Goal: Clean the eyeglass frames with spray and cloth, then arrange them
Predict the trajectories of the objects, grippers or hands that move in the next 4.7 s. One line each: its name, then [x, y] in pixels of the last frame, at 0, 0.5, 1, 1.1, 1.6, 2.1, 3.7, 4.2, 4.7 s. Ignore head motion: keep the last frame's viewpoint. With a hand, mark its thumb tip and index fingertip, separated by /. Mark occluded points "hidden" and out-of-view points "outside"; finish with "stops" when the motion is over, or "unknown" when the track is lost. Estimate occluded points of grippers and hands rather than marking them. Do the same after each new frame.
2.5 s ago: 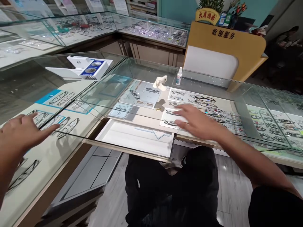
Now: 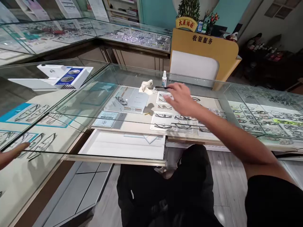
thin-rimmed eyeglasses: [163, 88] [188, 95] [185, 105] stops
round dark-rimmed eyeglasses: [122, 101] [122, 101] [122, 101] [122, 101] [122, 101] [118, 101] [154, 97] [153, 99] [157, 101]
right hand: [162, 95]/[163, 96] [188, 92]/[189, 99] [180, 87]/[182, 93] [165, 89]/[167, 93] [110, 128]/[113, 124] [115, 106]/[118, 104] [144, 105]/[151, 104] [146, 108]/[152, 105] [222, 118]/[224, 114]

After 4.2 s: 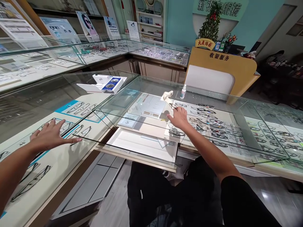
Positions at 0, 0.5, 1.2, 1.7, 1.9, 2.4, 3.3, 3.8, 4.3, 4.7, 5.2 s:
white display case drawer: [143, 146] [143, 146] [154, 135] [160, 131] stops
left hand: [83, 135]/[63, 120] [90, 132]/[69, 114] [138, 129]/[133, 110] [141, 121]/[138, 110] [141, 120]/[137, 110] [141, 120]/[138, 109] [141, 121]/[138, 110] [144, 123]/[138, 110] [145, 122]/[138, 109] [141, 123]/[137, 110] [209, 125]/[207, 125]
right hand: [167, 114]/[172, 112] [238, 132]/[240, 128] [234, 131]/[236, 129] [234, 131]/[236, 130] [234, 131]/[236, 130] [228, 133]/[232, 125] [229, 132]/[232, 126] stops

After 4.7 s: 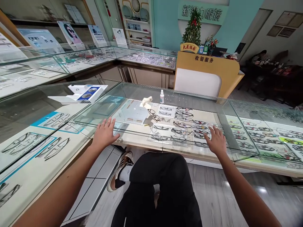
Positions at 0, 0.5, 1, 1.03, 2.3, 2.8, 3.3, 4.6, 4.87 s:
thin-rimmed eyeglasses: [181, 124] [181, 124] [181, 124] [182, 128] [174, 102] [175, 103] [176, 102] [173, 100] [173, 101]
left hand: [118, 133]/[114, 119] [182, 131]/[181, 130] [182, 129]/[181, 131] [183, 128]/[181, 130] [172, 98]/[169, 100] stops
right hand: [205, 133]/[209, 127] [206, 133]/[209, 127] [205, 133]/[209, 127] [205, 133]/[209, 127] [184, 128]/[183, 124] [186, 124]/[183, 121] [185, 116]/[184, 115] [185, 112]/[184, 113] [185, 113]/[184, 114]

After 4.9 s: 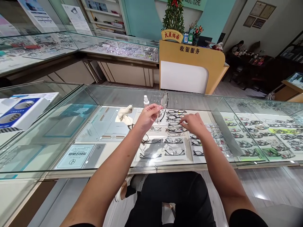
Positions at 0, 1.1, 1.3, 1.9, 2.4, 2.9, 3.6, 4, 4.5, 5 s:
thin-rimmed eyeglasses: [163, 107] [165, 105] [166, 104] [156, 100] [163, 98] [167, 101] [173, 100] [182, 101] [180, 101] [185, 98]
left hand: [162, 108]/[160, 110] [163, 107]/[163, 108] [164, 107]/[164, 109] [151, 99]/[151, 101] [159, 104]/[159, 105] [162, 107]/[162, 108] [165, 109]/[165, 110] [148, 103]/[139, 94] [150, 107]/[148, 103] [153, 95]/[155, 95]
right hand: [182, 123]/[181, 125] [167, 108]/[168, 113] [167, 109]/[168, 114] [172, 106]/[173, 111] [162, 117]/[159, 104] [175, 108]/[179, 95] [163, 114]/[160, 110] [169, 110]/[165, 110] [169, 110]/[165, 113] [174, 106]/[170, 110]

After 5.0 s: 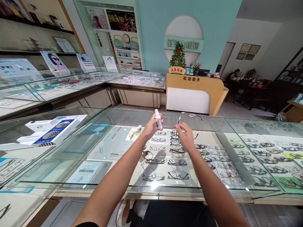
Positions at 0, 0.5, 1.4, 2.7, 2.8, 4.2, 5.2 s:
thin-rimmed eyeglasses: [187, 119] [174, 122] [170, 124] [179, 122] stops
small white spray bottle: [158, 120] [153, 128] [158, 129] [121, 117] [121, 119] [124, 123] [124, 123]
cream cleaning cloth: [134, 133] [134, 133] [134, 133] [134, 133] [134, 133] [142, 122] [164, 132]
left hand: [160, 117]/[162, 117] [155, 117]/[158, 134] [162, 120]/[162, 134] [127, 121]/[125, 119] [127, 123]/[125, 121] [144, 116]/[142, 122] [169, 126]/[170, 130]
right hand: [177, 126]/[174, 129] [172, 128]/[169, 134] [168, 132]/[165, 138] [178, 125]/[175, 127] stops

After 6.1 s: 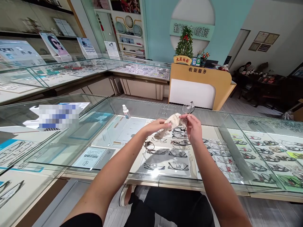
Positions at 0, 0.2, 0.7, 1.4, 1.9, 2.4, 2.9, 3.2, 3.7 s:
thin-rimmed eyeglasses: [187, 111] [187, 111] [188, 111] [178, 115] [178, 115] [175, 116] [176, 116] [175, 116] [173, 118]
cream cleaning cloth: [171, 122] [171, 123] [166, 122] [160, 120] [159, 118] [164, 115] [165, 116] stops
left hand: [173, 125]/[170, 130] [173, 126]/[171, 129] [165, 123]/[166, 126] [163, 111]/[164, 112] [162, 108]/[163, 114] [170, 114]/[165, 118] [169, 116]/[164, 115] [167, 112]/[164, 114] [168, 114]/[163, 114]
right hand: [187, 116]/[183, 118] [187, 116]/[183, 118] [188, 115]/[184, 117] [180, 119]/[176, 122] [179, 120]/[175, 123] [177, 120]/[174, 125] [177, 120]/[174, 125] [176, 121]/[173, 126] [171, 125]/[169, 132]

